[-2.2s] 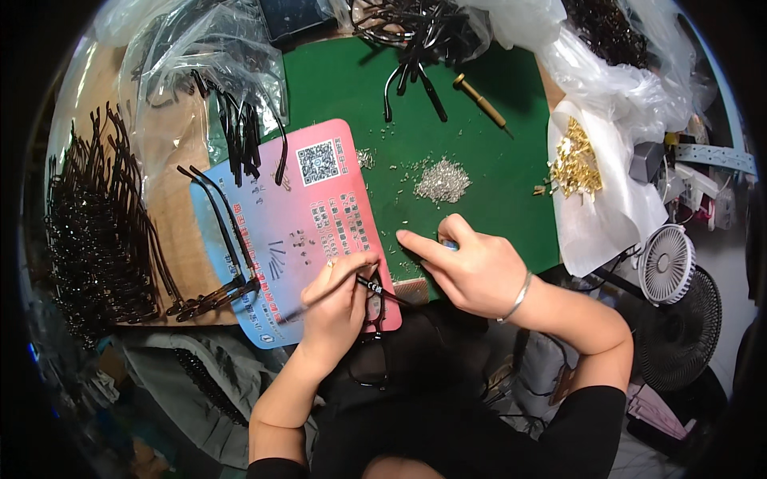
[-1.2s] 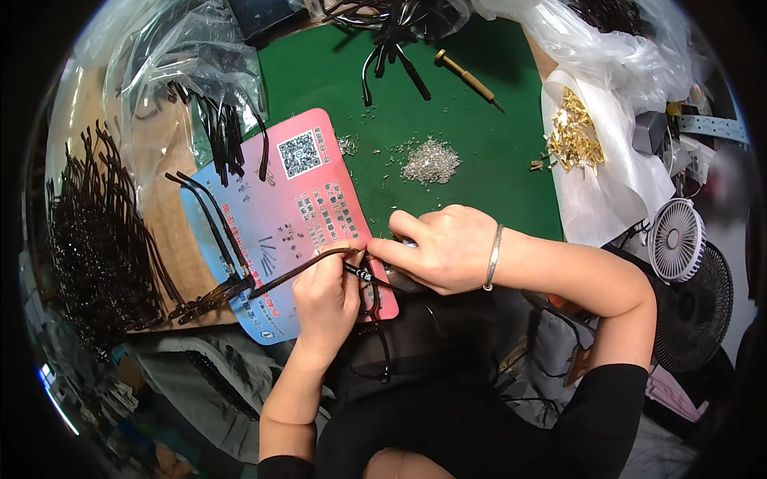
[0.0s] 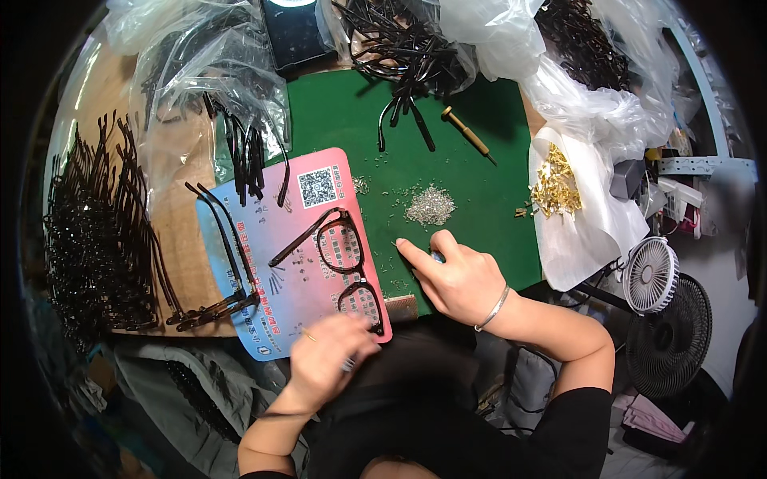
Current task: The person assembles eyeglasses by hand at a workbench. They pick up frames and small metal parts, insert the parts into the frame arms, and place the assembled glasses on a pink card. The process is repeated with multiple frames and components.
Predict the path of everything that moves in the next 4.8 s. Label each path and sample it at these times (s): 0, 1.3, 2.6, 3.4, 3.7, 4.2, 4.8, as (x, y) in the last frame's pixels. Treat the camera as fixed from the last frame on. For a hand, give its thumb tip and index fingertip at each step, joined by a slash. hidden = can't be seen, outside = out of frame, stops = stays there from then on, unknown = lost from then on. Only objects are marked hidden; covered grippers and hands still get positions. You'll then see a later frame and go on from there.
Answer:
dark eyeglass frame: (354, 273) (343, 257) (347, 252) (278, 382) (232, 310) hidden hidden
dark temple arm: (302, 237) (273, 205) (285, 191) (205, 315) (220, 246) hidden hidden
dark temple arm: (306, 405) (331, 379) (332, 376) (281, 305) (243, 277) hidden hidden
brass screwdriver with blue cap: (435, 257) (434, 261) (401, 298) (419, 280) (428, 276) stops
left hand: (371, 341)/(366, 336) (370, 324)/(366, 322) (365, 316)/(361, 317) (359, 396)/(321, 373) (303, 349)/(276, 329) (278, 228)/(269, 209) (266, 158)/(264, 147)
right hand: (427, 274)/(406, 244) (423, 278)/(398, 254) (400, 318)/(379, 298) (427, 293)/(412, 270) (433, 289)/(421, 267) (426, 287)/(419, 266) (419, 289)/(417, 266)

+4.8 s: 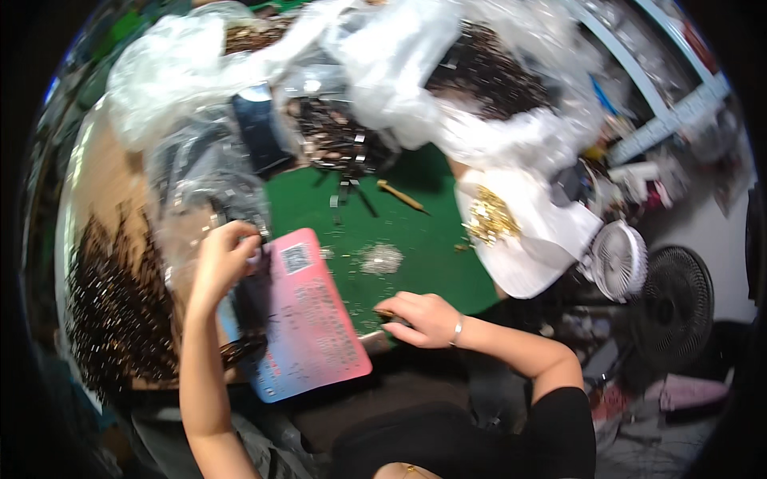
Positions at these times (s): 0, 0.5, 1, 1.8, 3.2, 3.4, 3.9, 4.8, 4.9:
brass screwdriver with blue cap: (393, 317) (475, 225) (443, 302) (387, 321) (421, 297) (420, 296) (371, 335) stops
dark temple arm: (255, 254) (292, 317) (362, 358) (374, 362) (349, 334) (349, 334) (352, 334) stops
small gold hinge piece: hidden hidden hidden (376, 357) (350, 328) (350, 329) (355, 327) (357, 331) (359, 332)
left hand: (258, 240)/(255, 232) (270, 330)/(266, 315) (361, 363)/(369, 345) (373, 364)/(385, 355) (349, 337)/(352, 322) (351, 335)/(354, 322) (354, 338)/(352, 322) (353, 335)/(350, 316) (353, 334)/(350, 316)
right hand: (388, 328)/(384, 310) (472, 232)/(480, 229) (422, 321)/(418, 303) (374, 351)/(375, 346) (414, 312)/(397, 286) (413, 313)/(398, 290) (380, 346)/(365, 331) (369, 333)/(360, 333) (369, 333)/(361, 333)

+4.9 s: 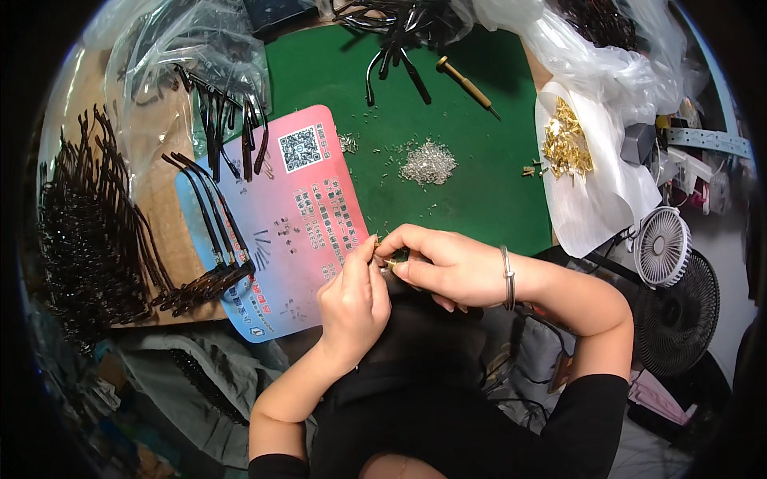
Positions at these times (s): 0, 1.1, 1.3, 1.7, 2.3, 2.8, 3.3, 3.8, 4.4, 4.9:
brass screwdriver with blue cap: (398, 261) (516, 204) (522, 162) (559, 165) (457, 262) (442, 284) (478, 225) (470, 225) (396, 270) (404, 267)
dark temple arm: (375, 261) (352, 326) (346, 345) (360, 365) (377, 386) hidden hidden hidden hidden hidden
dark temple arm: (416, 77) (273, 94) (338, 241) (369, 289) (383, 299) (407, 335) (376, 266) (364, 262) (357, 270) (366, 267)
small gold hinge piece: hidden hidden hidden (536, 185) (408, 277) (415, 331) (381, 258) (360, 262) (358, 265) (367, 262)
left hand: (371, 260)/(370, 235) (341, 89)/(344, 87) (338, 252)/(337, 226) (376, 293)/(392, 275) (406, 294)/(420, 278) (413, 335)/(431, 307) (377, 269)/(385, 244) (368, 269)/(374, 245) (364, 266)/(364, 239) (365, 267)/(367, 233)
right hand: (397, 266)/(383, 259) (508, 214)/(500, 199) (524, 172)/(527, 163) (538, 181)/(539, 178) (422, 278)/(424, 268) (423, 327)/(418, 289) (461, 243)/(450, 210) (458, 244)/(441, 210) (408, 287)/(385, 259) (399, 279)/(378, 255)

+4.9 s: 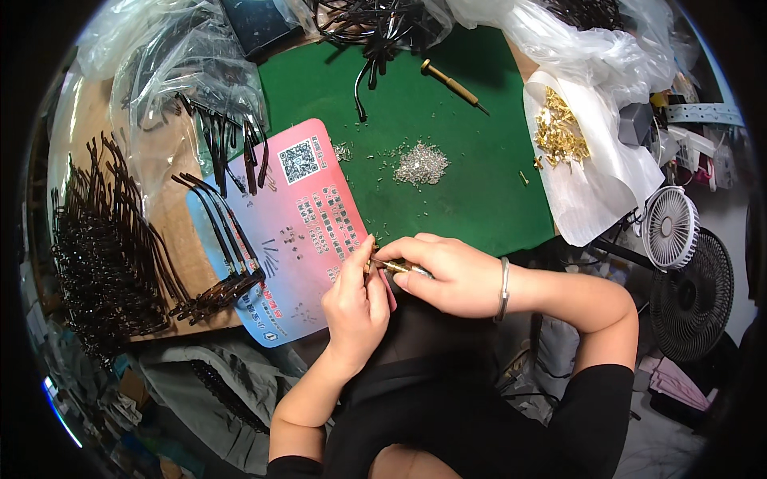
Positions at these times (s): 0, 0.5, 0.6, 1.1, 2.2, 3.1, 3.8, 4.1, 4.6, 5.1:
brass screwdriver with blue cap: (404, 267) (395, 265) (411, 247) (492, 154) hidden hidden (411, 250) (434, 241) (434, 241) (426, 240)
dark temple arm: hidden hidden hidden hidden (362, 287) (363, 282) (345, 287) (376, 291) (387, 298) (385, 297)
dark temple arm: (368, 269) (366, 269) (368, 265) (332, 251) (299, 229) (280, 276) (251, 289) (293, 309) (322, 310) (324, 307)
dark eyeglass frame: hidden hidden hidden hidden (533, 64) (390, 295) (369, 299) (359, 321) (369, 318) (371, 318)
left hand: (368, 269)/(367, 237) (367, 269)/(365, 236) (366, 268)/(367, 236) (335, 250)/(342, 227) (336, 250)/(331, 247) (337, 253)/(339, 248) (312, 260)/(312, 254) (320, 273)/(326, 257) (333, 270)/(350, 248) (337, 270)/(353, 249)
right hand: (399, 278)/(379, 257) (393, 275)/(377, 256) (401, 278)/(383, 255) (485, 159)/(478, 143) (535, 76)/(540, 68) (409, 264)/(392, 224) (417, 264)/(402, 228) (432, 265)/(426, 226) (429, 260)/(404, 236) (421, 258)/(395, 233)

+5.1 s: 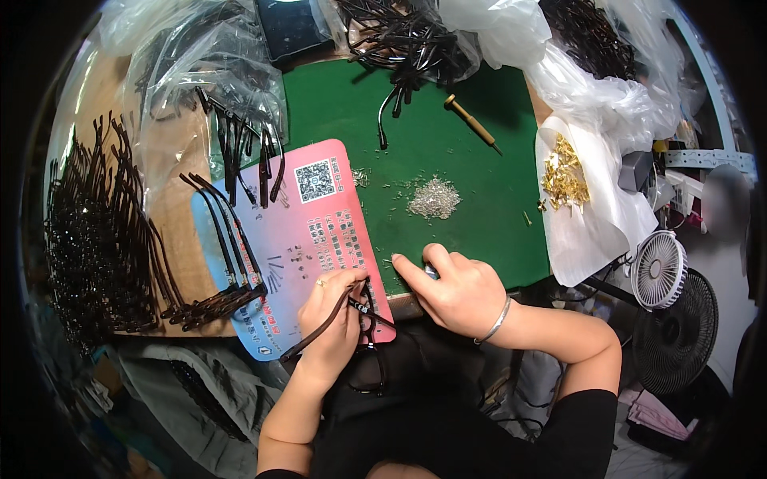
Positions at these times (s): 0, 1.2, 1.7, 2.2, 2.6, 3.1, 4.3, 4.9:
brass screwdriver with blue cap: (430, 271) (415, 282) (406, 276) (421, 261) (441, 262) (431, 270) (418, 306) (392, 314)
dark temple arm: (386, 322) (385, 324) (386, 323) (369, 264) (286, 329) (366, 391) (343, 383) (342, 381)
dark temple arm: (322, 326) (307, 292) (300, 272) (297, 229) (304, 223) (313, 243) (262, 221) (282, 208)
dark eyeglass frame: (369, 341) (370, 344) (370, 346) (357, 272) (353, 270) (352, 263) (338, 257) (345, 257)
left hand: (340, 291)/(358, 273) (340, 289)/(365, 273) (355, 284)/(360, 271) (314, 231)/(318, 199) (317, 281)/(319, 265) (372, 339)/(379, 330) (364, 322)/(363, 320) (369, 319)/(360, 322)
right hand: (423, 287)/(402, 261) (408, 301)/(379, 278) (409, 296)/(388, 274) (412, 281)/(390, 250) (426, 282)/(407, 256) (426, 285)/(403, 262) (415, 325)/(379, 315) (403, 320)/(385, 302)

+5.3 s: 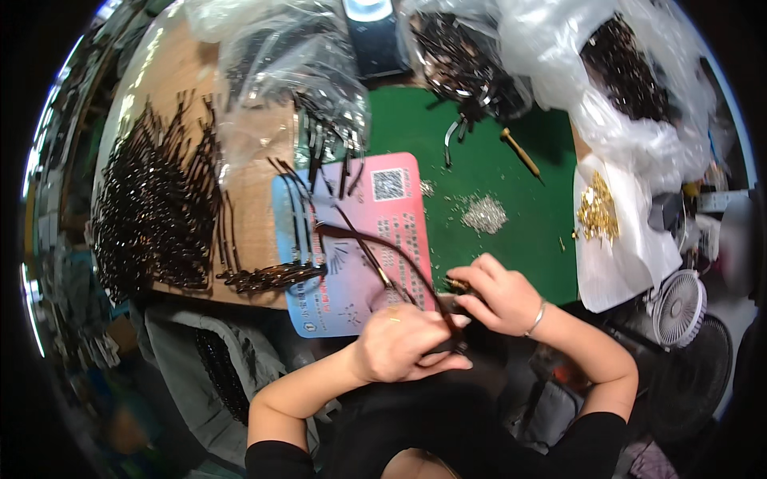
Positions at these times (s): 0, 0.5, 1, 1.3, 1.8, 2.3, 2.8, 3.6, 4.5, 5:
brass screwdriver with blue cap: (459, 286) (468, 283) (461, 281) (470, 287) (572, 256) (566, 273) (485, 304) (476, 327) (473, 269) (517, 269)
dark temple arm: (405, 257) (295, 204) hidden hidden hidden hidden hidden hidden hidden hidden
dark temple arm: (363, 248) (295, 217) hidden hidden hidden hidden hidden hidden hidden hidden
dark eyeglass frame: (401, 305) (310, 274) hidden hidden hidden hidden (317, 268) stops
dark temple arm: hidden hidden hidden hidden (342, 161) (344, 225) (442, 336) (438, 346) (430, 301) (422, 300)
small gold hinge piece: (562, 243) (562, 243) (562, 243) (562, 243) (562, 243) (541, 272) (452, 319) (449, 342) (438, 295) (432, 292)
left hand: (449, 346)/(445, 326) (332, 283)/(319, 268) (347, 184)/(344, 172) (338, 191)/(338, 169) (330, 173)/(331, 152) (351, 233)/(357, 199) (438, 341)/(451, 328) (441, 346)/(452, 340) (424, 304)/(434, 286) (424, 302)/(433, 284)
right hand: (462, 303)/(455, 279) (468, 297)/(462, 275) (462, 294)/(459, 275) (463, 295)/(459, 275) (556, 263)/(566, 251) (541, 277)/(546, 276) (464, 323)/(465, 313) (465, 340)/(464, 331) (464, 295)/(480, 245) (501, 282)/(497, 254)

